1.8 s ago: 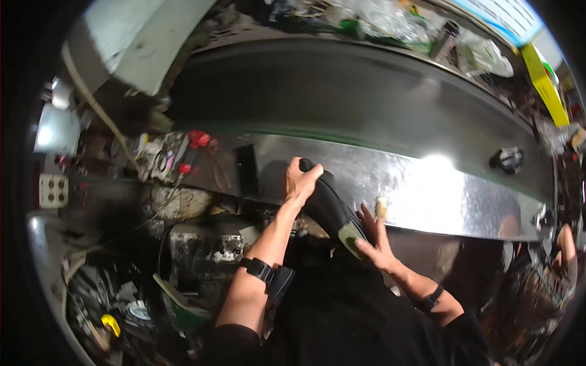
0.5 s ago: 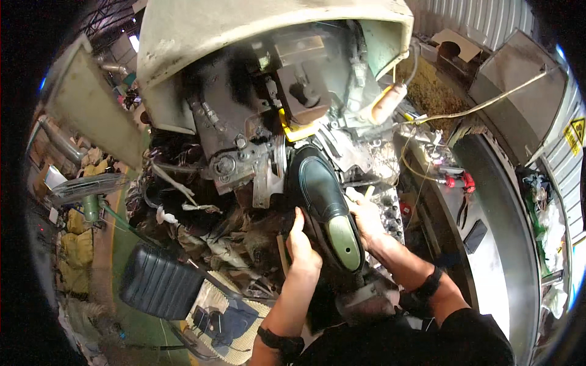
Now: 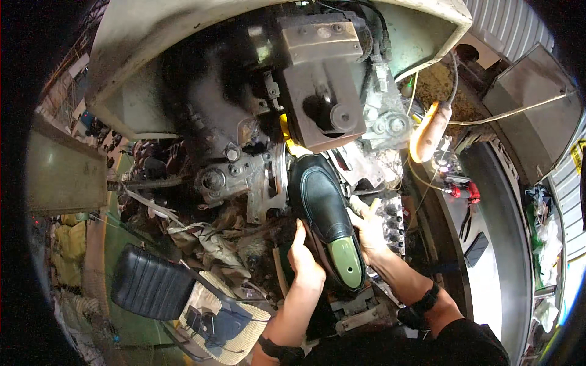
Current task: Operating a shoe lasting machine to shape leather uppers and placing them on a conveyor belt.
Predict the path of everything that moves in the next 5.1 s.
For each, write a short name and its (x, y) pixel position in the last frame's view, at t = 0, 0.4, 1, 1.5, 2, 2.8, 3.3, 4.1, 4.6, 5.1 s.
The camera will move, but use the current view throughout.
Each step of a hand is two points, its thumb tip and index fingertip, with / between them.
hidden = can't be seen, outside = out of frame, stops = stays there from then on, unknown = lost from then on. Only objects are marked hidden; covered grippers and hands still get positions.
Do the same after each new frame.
black leather shoe on green last: (327, 218) (325, 218) (327, 219) (330, 219) (330, 219) (330, 219) (329, 214) (338, 223) stops
left hand: (298, 221)/(311, 215) (299, 218)/(305, 218) (289, 223)/(301, 222) (283, 306)/(284, 304) (299, 363)/(338, 338) (295, 232)/(297, 225) (307, 221)/(323, 209) (348, 240)/(304, 218) stops
right hand: (346, 210)/(352, 198) (346, 204)/(353, 192) (353, 207)/(356, 198) (390, 232)/(399, 221) (409, 210)/(424, 200) (358, 211)/(355, 202) (353, 209)/(337, 208) (369, 253)/(372, 245) (372, 251)/(373, 243) (373, 249)/(373, 241)

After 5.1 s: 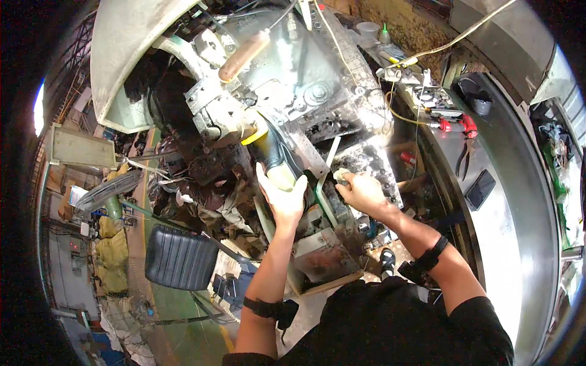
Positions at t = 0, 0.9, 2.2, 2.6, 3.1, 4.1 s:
black leather shoe on green last: (276, 159) (274, 161) (266, 159) (252, 198) (407, 239) (553, 315)
left hand: (305, 179)/(261, 163) (306, 180)/(261, 164) (269, 191)/(262, 181) (258, 182)/(250, 164) (406, 209)/(406, 181) (495, 177)/(492, 165)
right hand: (339, 186)/(342, 179) (341, 184)/(343, 177) (298, 199)/(311, 152) (305, 248)/(316, 182) (402, 306)/(441, 265) (502, 274)/(506, 267)

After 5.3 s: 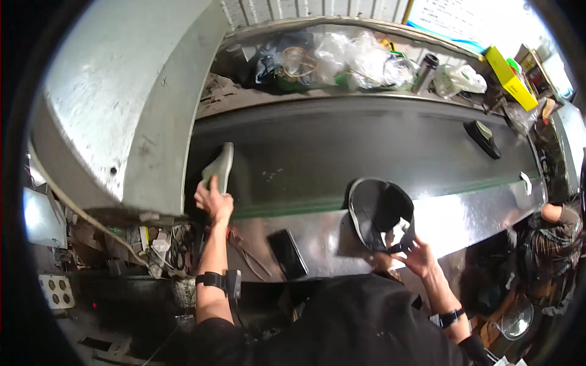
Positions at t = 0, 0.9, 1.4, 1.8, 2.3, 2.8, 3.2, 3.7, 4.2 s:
black leather shoe upper: (381, 214) (362, 236) (358, 243) (362, 250) (335, 270) outside outside outside outside
green shoe last: (219, 170) (391, 271) (390, 273) (396, 278) (383, 310) outside outside outside outside
left hand: (225, 195)/(214, 178) (341, 214)/(345, 215) (337, 214)/(333, 217) (354, 226)/(341, 227) (308, 278)/(296, 281) outside outside outside outside
right hand: (414, 233)/(402, 230) (392, 290)/(394, 284) (386, 287)/(399, 260) (395, 288)/(399, 262) (356, 289)/(352, 264) outside outside outside outside

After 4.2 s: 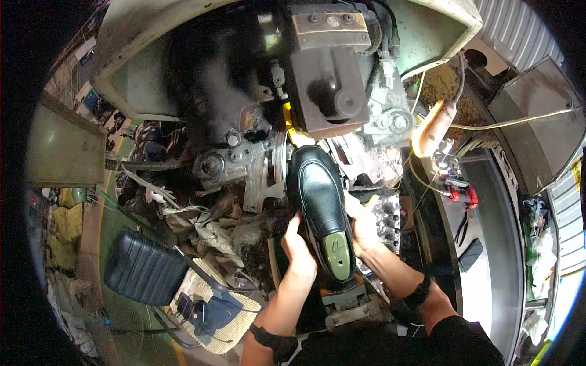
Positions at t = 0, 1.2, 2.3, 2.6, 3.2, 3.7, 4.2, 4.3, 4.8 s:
black leather shoe upper: (318, 197) (312, 196) (314, 184) (321, 181) (316, 189) (321, 200) (322, 200) (323, 201) (325, 204)
green shoe last: (336, 253) (329, 252) (331, 245) (337, 244) (337, 241) (336, 241) (337, 242) stops
left hand: (295, 213)/(309, 207) (240, 259)/(239, 257) (297, 215)/(305, 203) (302, 214)/(318, 204) (350, 236)/(310, 209) (344, 236)/(306, 210) stops
right hand: (346, 202)/(339, 191) (387, 219)/(397, 207) (351, 202)/(342, 193) (351, 204)/(336, 201) (367, 247)/(369, 242) (369, 245)/(371, 246) stops

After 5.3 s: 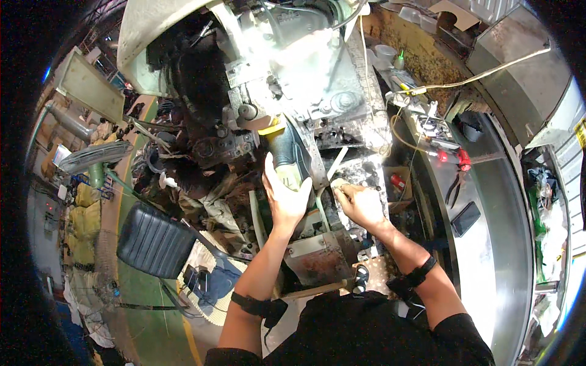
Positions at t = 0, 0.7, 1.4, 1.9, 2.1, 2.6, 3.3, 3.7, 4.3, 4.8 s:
black leather shoe upper: (284, 147) (286, 146) (288, 146) (318, 217) (369, 232) (492, 302) (497, 350) stops
green shoe last: (289, 176) (289, 176) (295, 179) (345, 275) (392, 294) (490, 321) (496, 352) stops
black leather shoe upper: (470, 125) (470, 125) (470, 125) (470, 125) (470, 125) (470, 125) (470, 125) (490, 169) (504, 229) (511, 280)
green shoe last: hidden hidden hidden hidden hidden hidden hidden hidden (452, 134) (498, 235)
left hand: (309, 181)/(268, 155) (303, 178)/(273, 153) (265, 181)/(266, 171) (301, 190)/(297, 175) (364, 203)/(360, 189) (457, 263)/(456, 251) (498, 275)/(514, 260) (493, 179)/(489, 176) (450, 135)/(449, 126) (484, 251)/(495, 256)
right hand: (338, 191)/(343, 194) (327, 192)/(333, 166) (286, 199)/(305, 152) (342, 284)/(363, 241) (374, 309)/(406, 275) (501, 317)/(501, 313) (497, 267)/(489, 255) (499, 247)/(498, 255) (504, 263)/(499, 259) (478, 316)/(476, 310)

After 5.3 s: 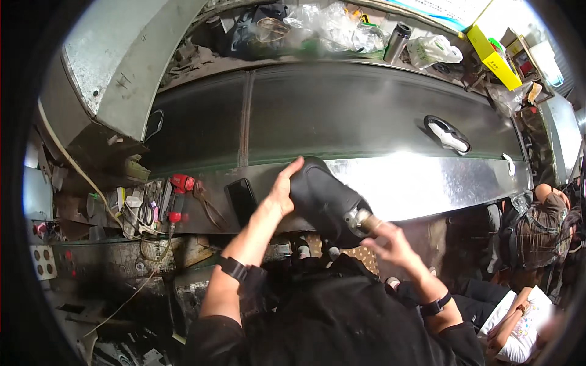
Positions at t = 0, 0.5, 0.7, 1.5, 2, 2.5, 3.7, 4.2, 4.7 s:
black leather shoe upper: (325, 198) (320, 189) (324, 201) (271, 270) outside (182, 358) (190, 353) (185, 346) (185, 346)
green shoe last: (355, 218) (343, 219) (350, 228) (322, 297) outside outside outside (228, 345) (228, 345)
left hand: (308, 166)/(318, 170) (294, 162)/(291, 170) (310, 173)/(296, 177) (223, 265)/(214, 264) outside outside outside outside (280, 365)/(280, 364)
right hand: (368, 238)/(368, 227) (338, 240)/(356, 204) (349, 245)/(361, 214) (280, 269)/(273, 249) outside outside/(178, 355) (181, 361)/(173, 355) (196, 299)/(190, 277) (260, 260)/(260, 256)

